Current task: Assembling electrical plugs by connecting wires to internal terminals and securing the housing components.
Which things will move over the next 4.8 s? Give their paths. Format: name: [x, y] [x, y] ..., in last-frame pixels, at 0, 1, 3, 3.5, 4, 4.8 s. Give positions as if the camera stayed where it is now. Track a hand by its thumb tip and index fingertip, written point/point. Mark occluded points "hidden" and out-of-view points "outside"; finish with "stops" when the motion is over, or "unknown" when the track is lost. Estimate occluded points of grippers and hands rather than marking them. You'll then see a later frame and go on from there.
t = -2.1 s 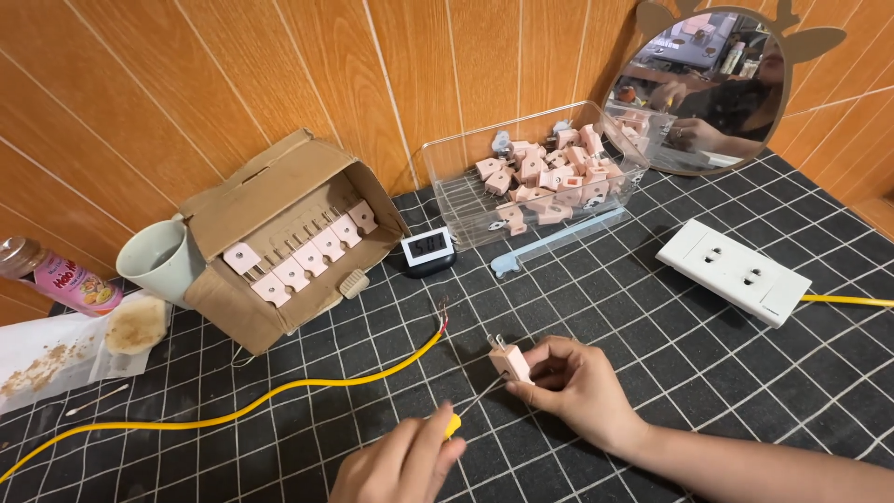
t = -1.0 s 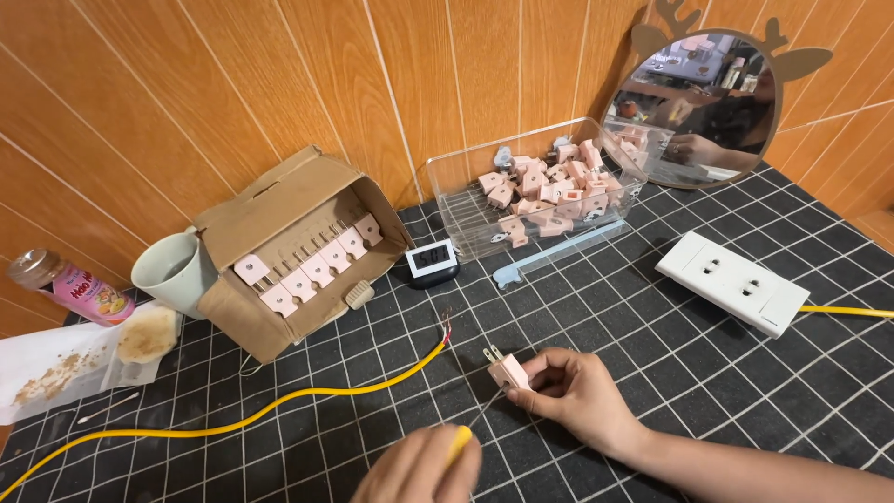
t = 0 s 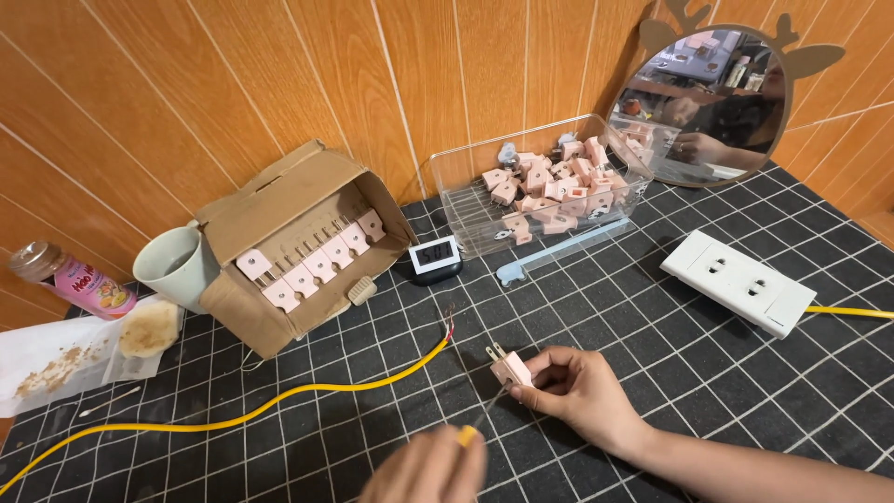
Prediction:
pink electrical plug: [511, 370] [509, 373] [542, 360] [521, 378] [536, 368] [537, 343]
left hand: [500, 469]/[478, 423] [475, 450]/[459, 422] unknown
right hand: [512, 394]/[518, 385] [512, 396]/[515, 385] [535, 390]/[555, 366] [521, 408]/[527, 389] [534, 397]/[548, 373] [529, 377]/[525, 340]

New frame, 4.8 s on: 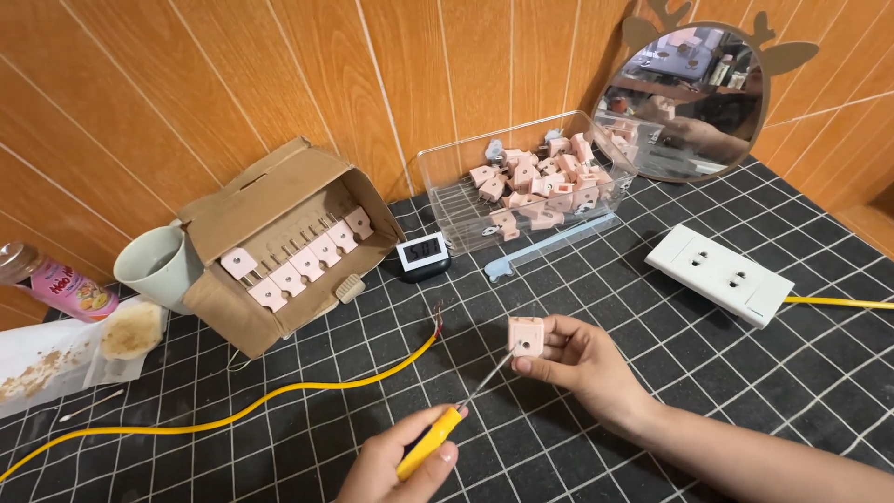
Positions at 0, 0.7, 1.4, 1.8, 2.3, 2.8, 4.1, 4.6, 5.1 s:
yellow-handled screwdriver: [460, 411] [465, 433] [460, 427] [471, 443] [466, 434] [463, 426] [448, 415] [431, 413] [433, 414]
pink electrical plug: [525, 337] [525, 345] [517, 352] [526, 350] [516, 366] [522, 363] [509, 360] [496, 450] [353, 331]
left hand: [453, 444]/[465, 411] [459, 445]/[470, 477] [462, 444]/[443, 425] [469, 456]/[457, 472] [460, 436]/[444, 429] [459, 429]/[474, 462] [465, 426]/[435, 425] [493, 453]/[488, 430] [287, 278]/[294, 262]
right hand: [518, 370]/[513, 334] [518, 378]/[530, 357] [517, 380]/[523, 363] [521, 381]/[536, 361] [517, 390]/[528, 378] [520, 392]/[530, 366] [514, 383]/[515, 365] [493, 449]/[489, 429] [494, 418]/[488, 400]

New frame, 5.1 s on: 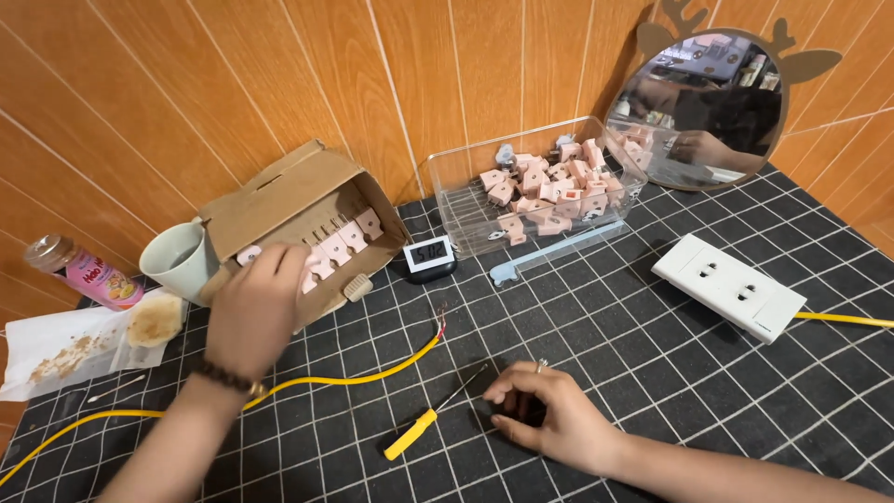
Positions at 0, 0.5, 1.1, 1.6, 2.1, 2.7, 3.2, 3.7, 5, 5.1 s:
yellow-handled screwdriver: [433, 412] [433, 412] [433, 412] [433, 412] [433, 412] [435, 419] [402, 395] [413, 421] [422, 422] [421, 420]
pink electrical plug: [358, 329] [273, 250] stops
pink electrical plug housing: [511, 228] [511, 228] [511, 228] [511, 228] [492, 173] [499, 395] [517, 338] [505, 354] [511, 359] [506, 352]
left hand: [299, 276]/[306, 261] [286, 250]/[291, 261] [377, 269]/[369, 276] [547, 182]/[517, 215] [505, 169]/[476, 188] [445, 448]/[443, 395] [406, 417]/[398, 393] [410, 429]/[405, 409] [420, 432]/[418, 413] [418, 432]/[415, 411]
right hand: [491, 420]/[486, 402] [490, 421]/[485, 412] [490, 421]/[485, 417] [492, 420]/[490, 420] [489, 427]/[488, 420] [511, 387]/[477, 393] [532, 343]/[502, 320] [520, 358]/[485, 347] [513, 365]/[487, 353] [520, 354]/[485, 340]

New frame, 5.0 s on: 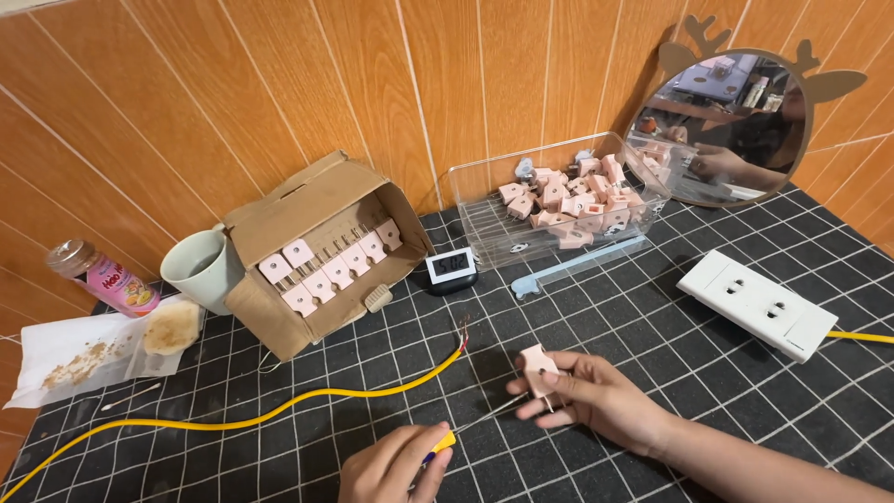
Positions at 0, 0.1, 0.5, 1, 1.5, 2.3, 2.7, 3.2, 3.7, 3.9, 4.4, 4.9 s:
pink electrical plug housing: [539, 373] [535, 366] [525, 385] [530, 389] [530, 389] [534, 374] [530, 382] stops
left hand: [449, 447]/[447, 428] [448, 447]/[444, 425] [443, 441]/[439, 419] [439, 441]/[450, 430] [443, 446]/[456, 445] [436, 443]/[440, 421] [455, 454]/[456, 433] [454, 455]/[454, 431] [452, 462]/[455, 429] [441, 447]/[469, 451] [445, 456]/[458, 437] [441, 455]/[459, 433]
right hand: [542, 380]/[514, 366] [552, 368]/[513, 353] [538, 401]/[504, 373] [536, 409]/[516, 387] [538, 401]/[521, 391] [548, 387]/[511, 361] [547, 389]/[507, 369] [546, 392]/[508, 372] [545, 407]/[515, 363] [546, 423]/[525, 365] [543, 397]/[512, 376] [551, 394]/[513, 392]

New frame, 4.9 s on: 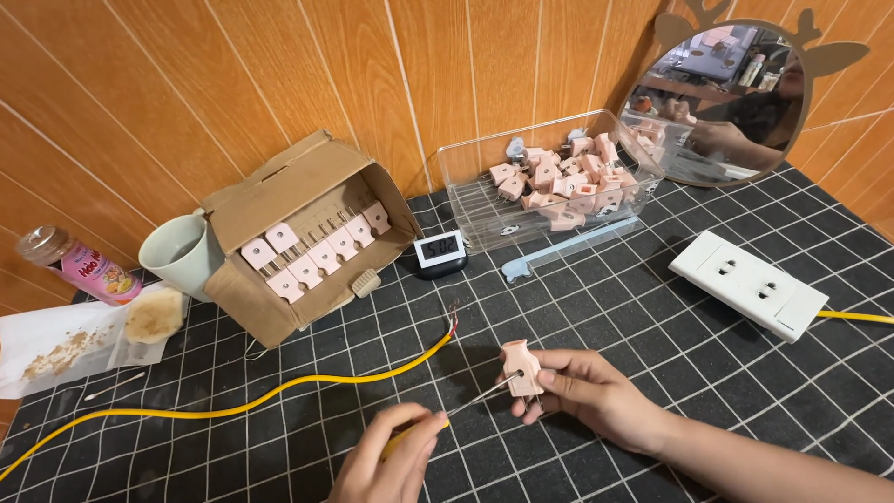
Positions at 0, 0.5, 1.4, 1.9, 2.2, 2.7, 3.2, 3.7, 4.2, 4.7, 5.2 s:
yellow-handled screwdriver: [443, 416] [450, 436] [445, 415] [441, 407] [439, 417] [439, 407] [443, 417] [441, 408] stops
left hand: [428, 439]/[446, 418] [440, 447]/[442, 423] [432, 421]/[450, 410] [423, 419]/[433, 391] [417, 414]/[431, 399] [425, 419]/[430, 389] [415, 410]/[436, 400] [430, 424]/[429, 388] [416, 413]/[434, 409] [429, 422]/[436, 399] [410, 407]/[429, 409]
right hand: [538, 377]/[501, 376] [535, 381]/[500, 358] [530, 400]/[518, 344] [530, 400]/[518, 345] [527, 406]/[512, 350] [527, 402]/[512, 348] [525, 403]/[509, 351] [525, 401]/[511, 352] [521, 406]/[506, 360] [522, 403]/[509, 358] [527, 386]/[536, 354]

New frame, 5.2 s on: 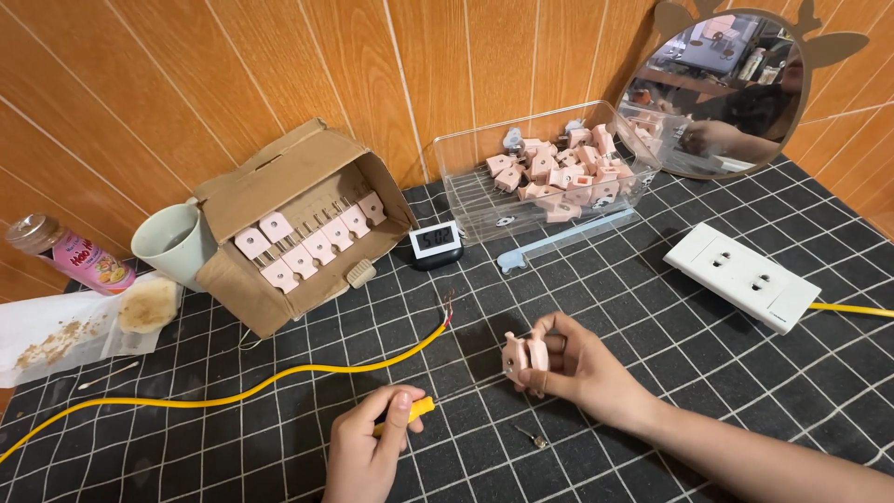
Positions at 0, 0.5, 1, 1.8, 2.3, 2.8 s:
pink electrical plug housing: [520, 358] [526, 333] [537, 313] stops
pink plug housing half: [538, 355] [569, 383] stops
pale fruit slice: [147, 305] [147, 305] [147, 305] [156, 281] [147, 277] [90, 302]
left hand: [405, 397]/[424, 399] [432, 411]/[433, 403] [343, 402]/[347, 387] [184, 288]/[141, 275] [176, 287]/[126, 268] [113, 292]/[93, 292]
right hand: [522, 377]/[531, 345] [530, 359]/[530, 325] [540, 331]/[535, 306] stops

